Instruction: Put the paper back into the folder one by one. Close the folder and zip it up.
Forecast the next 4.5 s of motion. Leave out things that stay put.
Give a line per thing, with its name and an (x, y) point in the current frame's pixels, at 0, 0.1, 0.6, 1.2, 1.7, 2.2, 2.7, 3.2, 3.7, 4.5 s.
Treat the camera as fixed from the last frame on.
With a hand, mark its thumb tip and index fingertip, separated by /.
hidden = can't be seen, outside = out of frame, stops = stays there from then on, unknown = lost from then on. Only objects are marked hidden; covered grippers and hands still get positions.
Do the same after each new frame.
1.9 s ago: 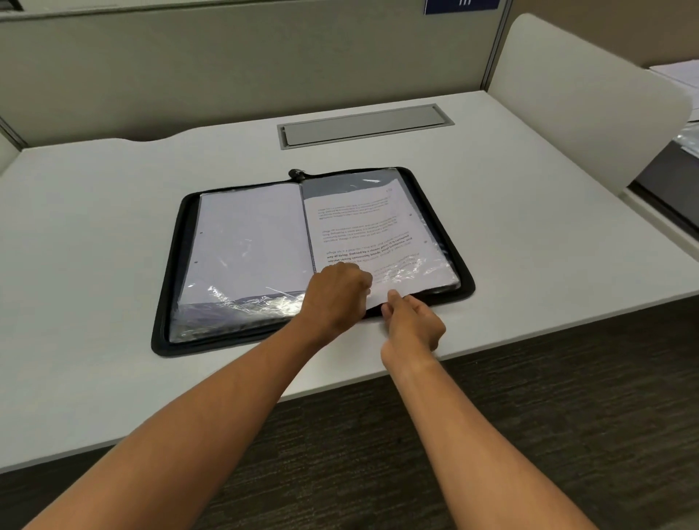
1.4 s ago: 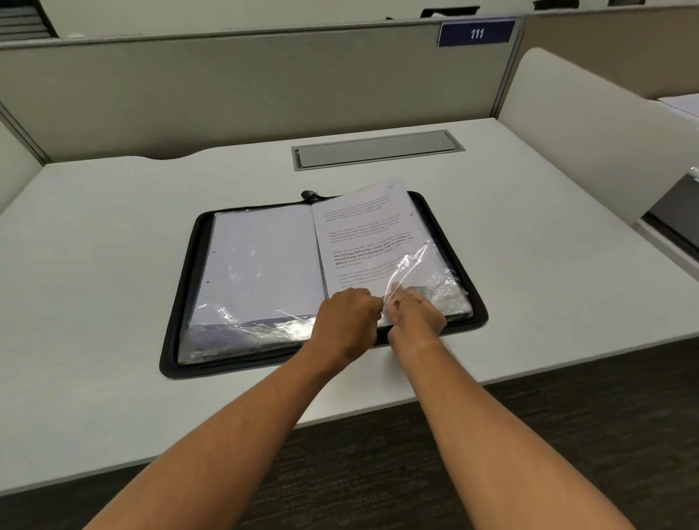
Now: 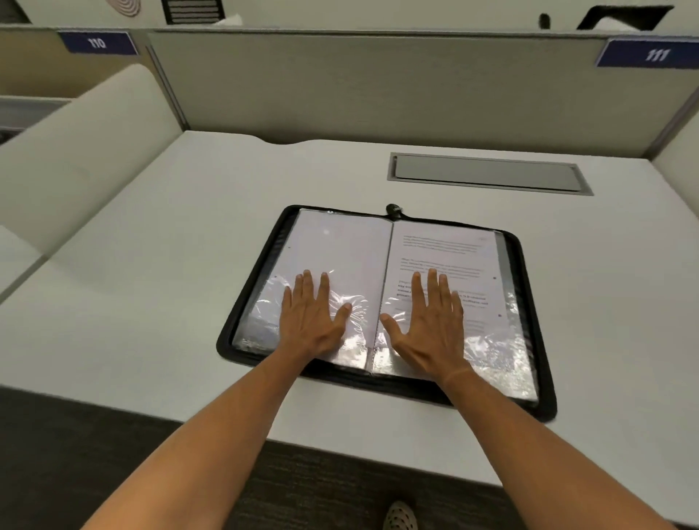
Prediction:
left hand: (347, 303)/(322, 270) (335, 305)/(308, 274) (294, 293)/(269, 282) (284, 289)/(273, 292) (371, 242)/(362, 241) (460, 283)/(447, 261) (420, 310)/(406, 269) (453, 306)/(433, 259) (455, 306)/(434, 260) (282, 272)/(260, 257)
right hand: (387, 314)/(421, 272) (383, 307)/(413, 267) (368, 301)/(397, 263) (365, 288)/(399, 258) (383, 204)/(378, 224) (484, 247)/(492, 255) (503, 300)/(511, 290) (457, 270)/(478, 246) (457, 271)/(480, 247) (504, 290)/(526, 293)

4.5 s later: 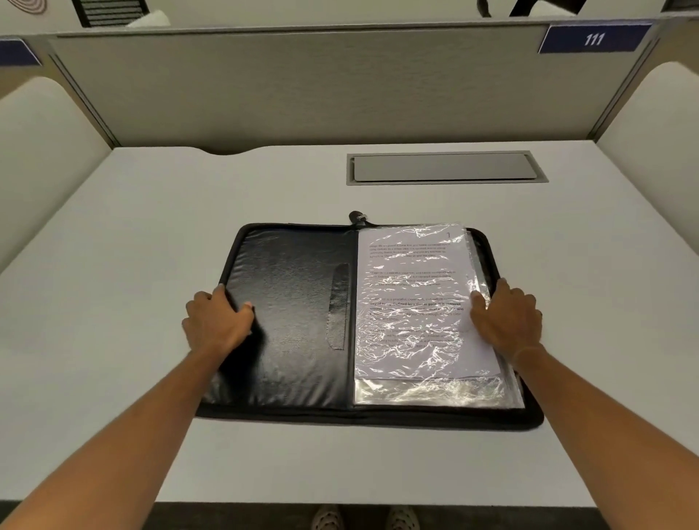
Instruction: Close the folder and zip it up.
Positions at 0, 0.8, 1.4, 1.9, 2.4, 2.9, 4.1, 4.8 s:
black zip folder with plastic sleeves: (356, 317) (377, 309) (454, 311) (446, 321) (445, 318) (442, 308) (432, 302) (436, 304)
left hand: (245, 304)/(219, 289) (274, 196)/(287, 189) (432, 314)/(417, 270) (427, 315)/(407, 274) (429, 316)/(408, 276) (416, 290)/(401, 267) (339, 222)/(345, 222) (442, 244)/(427, 213)
right hand: (479, 294)/(500, 294) (486, 289)/(494, 306) (518, 232)/(497, 252) (500, 288)/(505, 291) (496, 292)/(507, 275) (424, 242)/(427, 216) (387, 218)/(374, 225) (453, 224)/(443, 223)

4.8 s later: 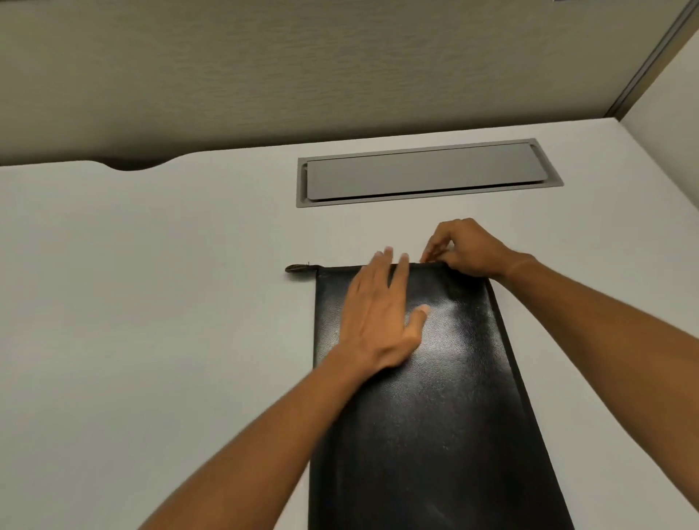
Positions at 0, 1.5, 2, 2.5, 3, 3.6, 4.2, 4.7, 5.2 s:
black zip folder with plastic sleeves: (421, 399) (373, 380) (370, 380) (373, 367) (372, 363) (376, 383) (372, 392) (366, 404) (362, 401)
left hand: (425, 308)/(403, 258) (371, 250)/(365, 244) (409, 321)/(388, 278) (408, 390)/(382, 331) (405, 374)/(379, 322) (382, 446)/(372, 379) outside/(414, 429) (404, 516)/(408, 435) (355, 464)/(364, 407)
right hand: (441, 260)/(426, 261) (466, 289)/(463, 287) (461, 330)/(462, 330) (466, 334)/(464, 336) (501, 429)/(493, 428) (513, 485)/(504, 482) (483, 521)/(480, 528) outside outside

